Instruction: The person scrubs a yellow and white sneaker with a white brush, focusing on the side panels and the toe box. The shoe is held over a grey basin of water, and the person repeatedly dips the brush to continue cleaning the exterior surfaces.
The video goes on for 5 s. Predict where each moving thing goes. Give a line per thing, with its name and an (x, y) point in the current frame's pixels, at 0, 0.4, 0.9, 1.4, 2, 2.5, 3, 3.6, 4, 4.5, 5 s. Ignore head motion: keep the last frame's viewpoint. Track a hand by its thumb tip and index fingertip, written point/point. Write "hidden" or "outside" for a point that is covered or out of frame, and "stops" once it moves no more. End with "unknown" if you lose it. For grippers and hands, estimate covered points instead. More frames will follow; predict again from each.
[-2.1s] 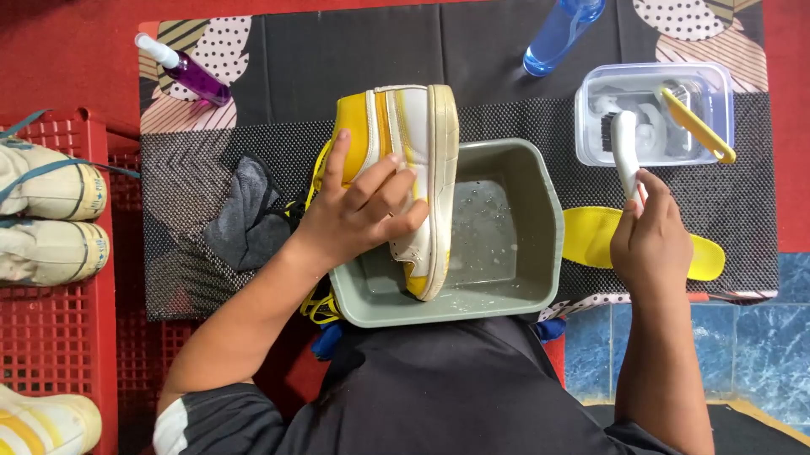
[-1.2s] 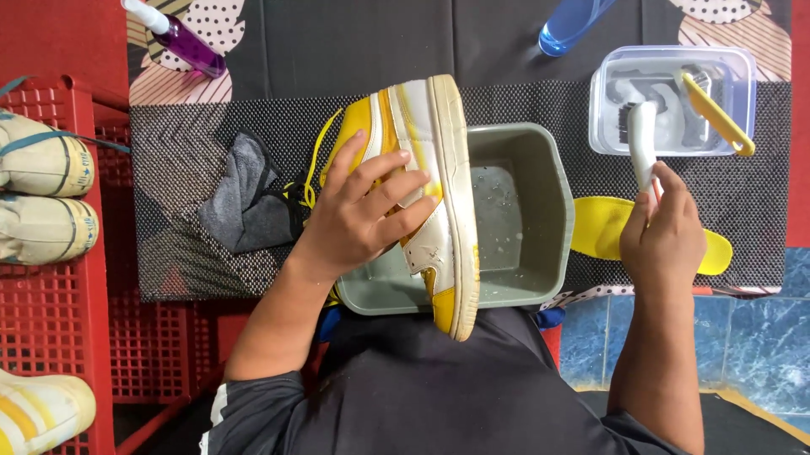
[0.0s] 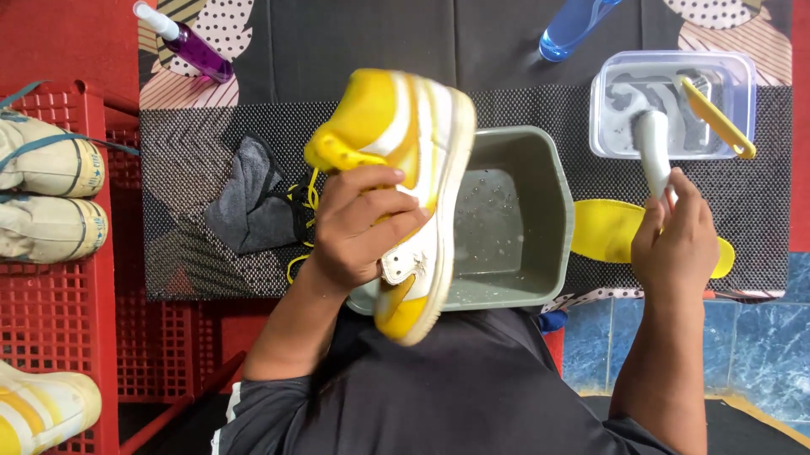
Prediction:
yellow and white sneaker: (402, 196) (411, 191) (413, 191) (415, 192) (418, 195) (421, 192) (420, 192) stops
white scrub brush: (654, 155) (647, 158) (645, 158) (650, 159) (657, 157) (649, 150) (619, 180) (516, 272) (509, 288) (514, 271) (512, 275)
left hand: (418, 214)/(425, 211) (413, 224)/(429, 218) (426, 214)/(428, 228) (439, 208)/(443, 209) (438, 206)/(436, 214) (443, 201)/(437, 215) (446, 198)/(435, 214) (435, 196)/(432, 209) stops
right hand: (660, 204)/(676, 175) (649, 205)/(668, 176) (646, 206)/(666, 176) (652, 206)/(670, 178) (654, 206)/(669, 177) (648, 200)/(661, 176) (633, 221)/(631, 202) (546, 281)/(528, 253) (542, 296)/(526, 267) (543, 280)/(530, 257) (542, 284)/(527, 261)

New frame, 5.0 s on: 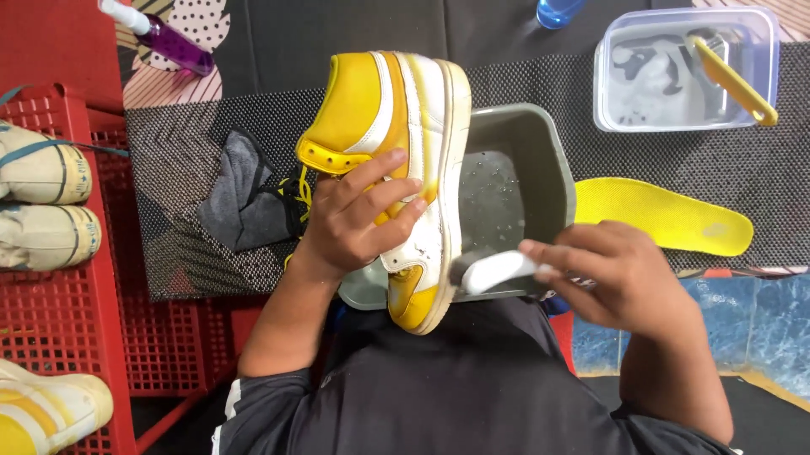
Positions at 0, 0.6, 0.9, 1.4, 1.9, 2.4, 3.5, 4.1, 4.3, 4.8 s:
white scrub brush: (509, 267) (510, 269) (506, 280) (503, 277) (506, 258) (509, 247) (501, 254) (505, 208) (504, 230) (501, 246)
right hand: (541, 274)/(524, 251) (537, 275)/(519, 251) (529, 287)/(511, 262) (525, 284)/(509, 254) (533, 265)/(518, 239) (536, 257)/(521, 231) (529, 269)/(511, 238) (530, 225)/(519, 196) (533, 245)/(513, 215) (531, 259)/(515, 229)

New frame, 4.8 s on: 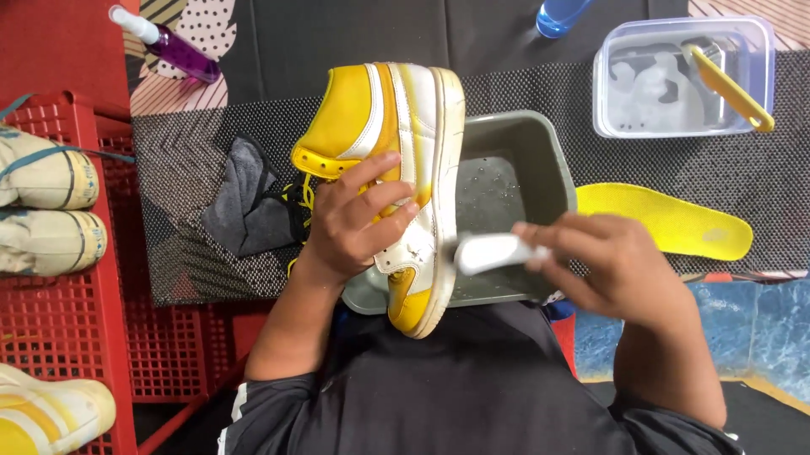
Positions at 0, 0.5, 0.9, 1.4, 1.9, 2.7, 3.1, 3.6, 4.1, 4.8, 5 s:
white scrub brush: (504, 250) (498, 270) (501, 287) (501, 280) (499, 279) (506, 264) (514, 253) (508, 250) (509, 261) (509, 248) (509, 247)
left hand: (411, 196)/(410, 208) (409, 196)/(408, 209) (412, 195)/(409, 209) (411, 195)/(407, 209) (414, 195)/(407, 209) (410, 196)/(404, 216) (412, 198)/(400, 221) (411, 197)/(405, 214) (408, 194)/(406, 213) (408, 197)/(410, 211) (409, 195)/(411, 209)
right hand: (533, 264)/(517, 234) (527, 280)/(510, 251) (528, 298)/(505, 266) (534, 287)/(513, 260) (533, 291)/(512, 260) (540, 279)/(518, 249) (550, 270)/(551, 264) (543, 271)/(551, 264) (548, 277)/(551, 273) (544, 269)/(533, 246) (544, 265)/(530, 239)

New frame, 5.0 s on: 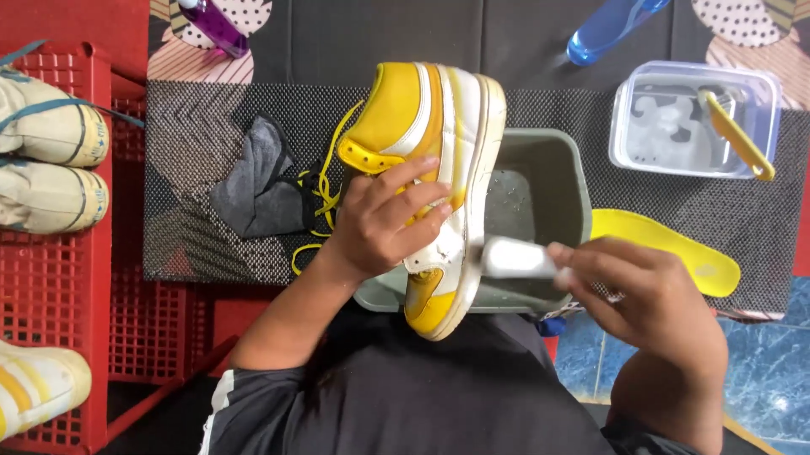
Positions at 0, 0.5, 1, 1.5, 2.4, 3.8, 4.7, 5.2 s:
white scrub brush: (530, 260) (533, 256) (536, 250) (526, 269) (528, 279) (520, 300) (528, 256) (524, 278)
right hand: (563, 282)/(552, 256) (563, 278)/(555, 255) (570, 275)/(562, 252) (557, 292)/(555, 278) (559, 293)/(573, 294) (554, 319)/(538, 293) (558, 277)/(550, 255) (563, 300)/(555, 286)

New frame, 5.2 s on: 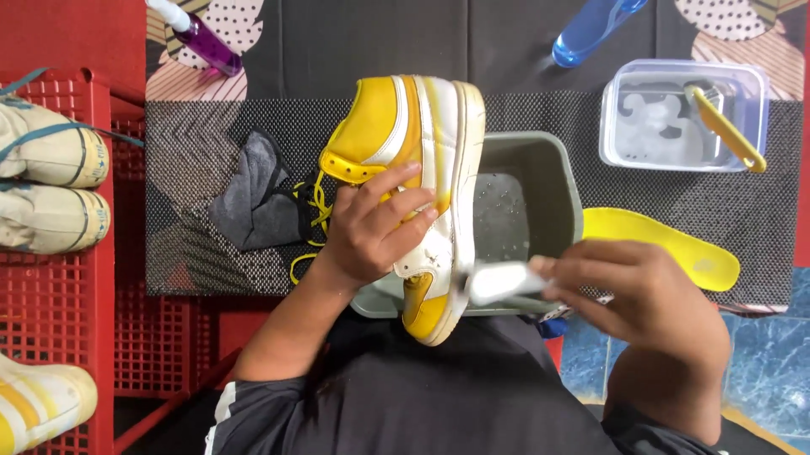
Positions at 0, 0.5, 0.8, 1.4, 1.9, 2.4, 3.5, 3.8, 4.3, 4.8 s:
yellow and white sneaker: (415, 201) (415, 201) (416, 201) (415, 202) (414, 202) (405, 189) (390, 173) (389, 177) (405, 189) (402, 190)
white scrub brush: (514, 279) (517, 289) (524, 263) (521, 266) (522, 257) (547, 266) (554, 259) (558, 259) (558, 139) (621, 132)
grey plastic basin: (473, 224) (473, 224) (473, 224) (473, 224) (473, 224) (473, 224) (473, 224) (473, 224) (473, 224) (472, 242)
left hand: (429, 202)/(432, 213) (428, 203)/(431, 214) (429, 203)/(432, 212) (427, 202)/(431, 211) (429, 201)/(431, 210) (420, 179)/(418, 185) (376, 168)/(395, 172) (387, 170)/(421, 155) (424, 177)/(444, 173) (417, 191)/(439, 177)
right hand: (553, 299)/(544, 286) (551, 301)/(532, 281) (554, 278)/(551, 274) (543, 277)/(547, 267) (544, 266)/(544, 255) (564, 276)/(561, 253) (560, 275)/(568, 250) (561, 274)/(571, 251) (577, 176)/(565, 143) (608, 175)/(617, 151)

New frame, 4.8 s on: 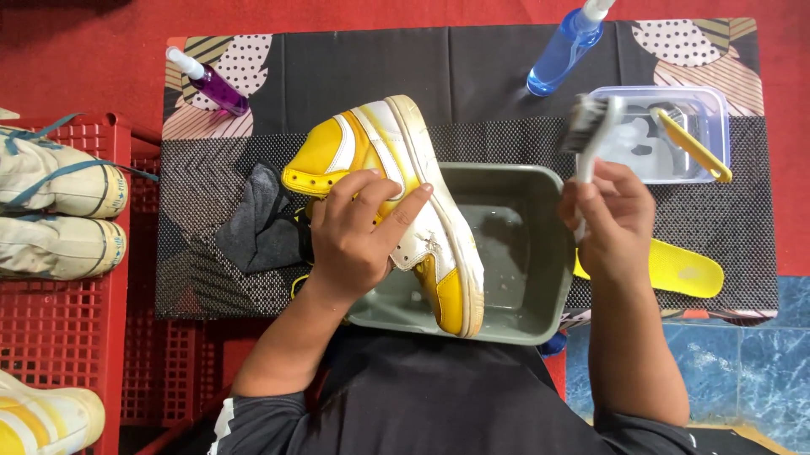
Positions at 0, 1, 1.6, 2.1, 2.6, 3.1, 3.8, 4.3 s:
yellow and white sneaker: (392, 206) (450, 209) (480, 241) (474, 245) (461, 230) stops
white scrub brush: (590, 149) (614, 239) (613, 242) (606, 236) (579, 244) (553, 276) (549, 319) (548, 300)
grey plastic basin: (458, 252) (459, 194) stops
left hand: (406, 207)/(425, 193) (446, 199)/(460, 180) (476, 226)/(485, 214) (442, 287)/(492, 232) (452, 230)/(474, 231) (441, 237)/(476, 232) stops
right hand: (582, 188)/(588, 167) (588, 258)/(614, 246) (584, 265)/(608, 255) (579, 259)/(605, 246) (584, 273)/(590, 250) (586, 295)/(564, 266) (613, 330)/(565, 298) (620, 318)/(570, 280)

